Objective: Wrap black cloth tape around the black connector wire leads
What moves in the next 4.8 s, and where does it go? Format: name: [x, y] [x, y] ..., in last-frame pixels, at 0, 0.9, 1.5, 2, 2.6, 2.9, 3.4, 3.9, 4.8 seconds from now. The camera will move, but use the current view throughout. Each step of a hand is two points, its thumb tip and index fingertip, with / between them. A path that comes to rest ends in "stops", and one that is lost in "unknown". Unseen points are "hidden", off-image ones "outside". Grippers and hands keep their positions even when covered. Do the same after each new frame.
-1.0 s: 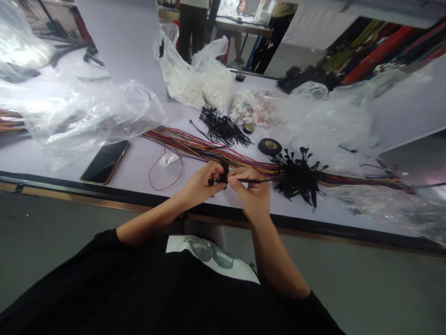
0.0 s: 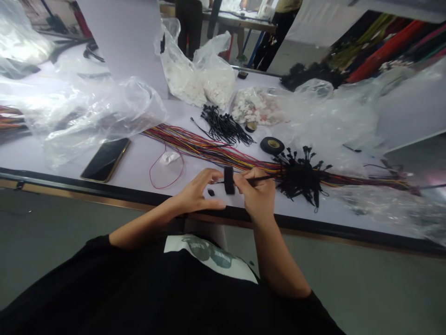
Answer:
black cloth tape roll: [229, 181] [213, 166] [222, 185] [216, 164] [212, 171] [210, 175] [224, 195] [224, 183] [223, 176]
black connector wire lead: [247, 180] [247, 185] [250, 177] [247, 181] [247, 181] [248, 182] [246, 177] [243, 177] [222, 155]
left hand: [225, 205]/[221, 181] [215, 163]/[222, 176] [226, 197]/[223, 181] [221, 183]/[217, 184] [220, 185]/[214, 183] [223, 188]/[218, 185] [220, 184]/[218, 180] [222, 180]/[221, 182] [219, 173]/[217, 169]
right hand: [234, 173]/[242, 185] [226, 179]/[227, 182] [232, 174]/[236, 179] [223, 175]/[225, 180] [223, 174]/[227, 182] [224, 177]/[228, 185] [222, 177]/[228, 184] [224, 169]/[230, 182] [218, 175]/[214, 177]

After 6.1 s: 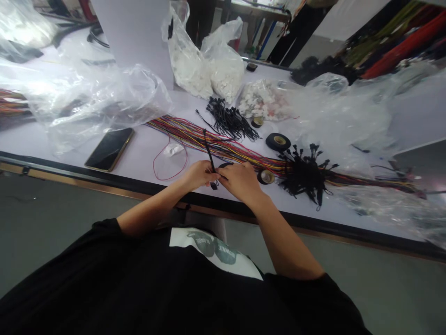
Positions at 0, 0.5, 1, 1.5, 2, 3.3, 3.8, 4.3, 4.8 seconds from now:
black cloth tape roll: [226, 168] [225, 167] [225, 161] [224, 163] [239, 156] [236, 163] [236, 163] [236, 163] [232, 165]
black connector wire lead: [210, 156] [211, 152] [211, 149] [220, 146] [224, 168] [318, 165] hidden hidden hidden
black connector wire lead: hidden hidden hidden hidden hidden [222, 138] [221, 137] [211, 144] [216, 148]
left hand: [218, 176]/[213, 177] [212, 180]/[213, 184] [212, 174]/[210, 176] [210, 168]/[206, 171] [215, 181]/[212, 183] [211, 141]/[207, 138] [212, 134]/[212, 138] [217, 142]/[215, 150] [216, 151]/[215, 152]
right hand: [218, 174]/[215, 173] [217, 175]/[213, 169] [215, 172]/[215, 171] [216, 164]/[211, 163] [229, 153]/[228, 157] [291, 170]/[293, 175] [258, 151]/[261, 140] [212, 157]/[208, 168] [234, 177]/[229, 166]

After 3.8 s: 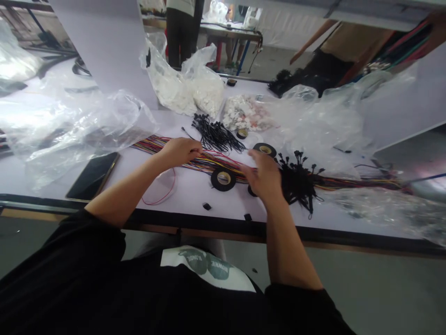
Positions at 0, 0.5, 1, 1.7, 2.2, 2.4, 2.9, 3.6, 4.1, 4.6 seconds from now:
black cloth tape roll: [223, 179] [223, 179] [220, 179] [218, 188] [223, 193] [223, 173] [211, 192] [204, 167] [215, 187] [207, 171]
black connector wire lead: [206, 153] [194, 163] [200, 165] [211, 179] [218, 182] [218, 188] [227, 185] [222, 187] [229, 183] [228, 185]
left hand: [197, 151]/[198, 154] [198, 162]/[199, 169] [201, 169]/[200, 170] [204, 185]/[213, 180] [214, 184]/[215, 184] [218, 185]/[210, 177] [216, 191]/[211, 188] [215, 181]/[207, 176] [217, 208]/[213, 190] [213, 185]/[210, 191]
right hand: [243, 164]/[245, 153] [196, 176]/[194, 187] [224, 191]/[218, 181] [219, 195]/[217, 184] [217, 190]/[216, 177] [219, 186]/[212, 174] [222, 185]/[215, 183] [217, 179]/[218, 185] [222, 179]/[226, 185] [212, 182]/[216, 183]

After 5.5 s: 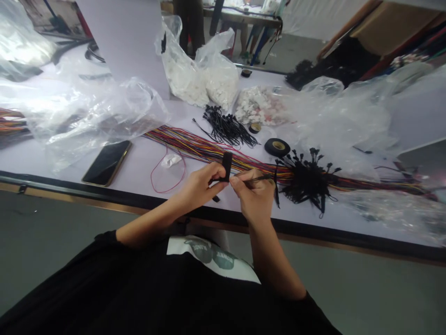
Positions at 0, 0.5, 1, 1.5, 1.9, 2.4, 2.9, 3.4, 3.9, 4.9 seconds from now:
black cloth tape roll: [226, 167] [213, 167] [226, 172] [215, 167] [228, 196] [226, 191] [224, 162] [224, 201] [223, 168] [222, 186]
left hand: [228, 188]/[223, 181] [224, 170]/[227, 175] [227, 186]/[223, 180] [225, 167]/[225, 173] [226, 213]/[225, 184] [229, 187]/[225, 182] [225, 176]/[219, 169] [225, 225]/[227, 182] [224, 181]/[221, 182] [220, 175]/[221, 177]
right hand: [230, 175]/[235, 183] [229, 176]/[234, 181] [233, 177]/[238, 183] [230, 178]/[234, 183] [239, 174]/[244, 182] [232, 177]/[236, 184] [230, 175]/[232, 182] [235, 173]/[237, 180] [227, 177]/[227, 179] [233, 170]/[235, 173]

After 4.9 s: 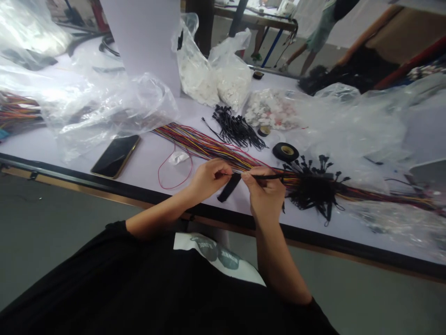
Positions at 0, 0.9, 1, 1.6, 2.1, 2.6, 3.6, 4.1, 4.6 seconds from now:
black cloth tape roll: [229, 187] [223, 172] [224, 167] [220, 166] [229, 192] [232, 178] [234, 183] [233, 190] [249, 166]
black connector wire lead: [258, 177] [253, 182] [255, 183] [256, 186] [257, 183] [260, 188] [239, 163] [229, 165] [228, 168]
left hand: [228, 176]/[229, 177] [227, 182]/[221, 182] [229, 179]/[221, 179] [231, 187]/[228, 183] [229, 191]/[230, 181] [227, 184]/[230, 180] [225, 183]/[224, 185] [225, 194]/[220, 201] [219, 191]/[210, 200]
right hand: [242, 171]/[244, 175] [234, 176]/[235, 180] [236, 175]/[237, 180] [235, 180]/[237, 185] [237, 179]/[239, 185] [236, 179]/[241, 187] [228, 185]/[222, 180] [228, 193]/[222, 186] [237, 171]/[236, 166]

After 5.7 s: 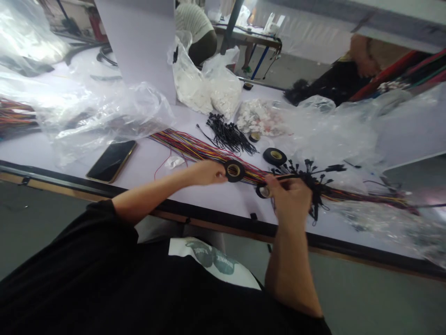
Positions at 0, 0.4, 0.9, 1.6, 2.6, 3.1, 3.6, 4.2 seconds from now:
black cloth tape roll: [234, 170] [234, 170] [234, 170] [234, 170] [227, 179] [232, 183] [233, 164] [221, 180]
black connector wire lead: [296, 176] [319, 187] hidden hidden hidden hidden hidden hidden
black connector wire lead: [204, 134] [204, 134] [202, 124] [221, 170] [225, 164] [231, 174] [237, 177] [242, 188]
left hand: [223, 179]/[221, 178] [209, 133]/[204, 131] [207, 123]/[210, 123] [220, 174]/[221, 172] [218, 168]/[219, 168] [223, 176]/[224, 178] [230, 179]/[227, 183] [237, 183]/[232, 182]
right hand: [265, 174]/[270, 184] [303, 195]/[308, 191] [293, 192]/[294, 194] [235, 164]/[233, 167] [227, 187]/[222, 177] [227, 190]/[222, 179] [232, 178]/[227, 166] [239, 193]/[233, 177]

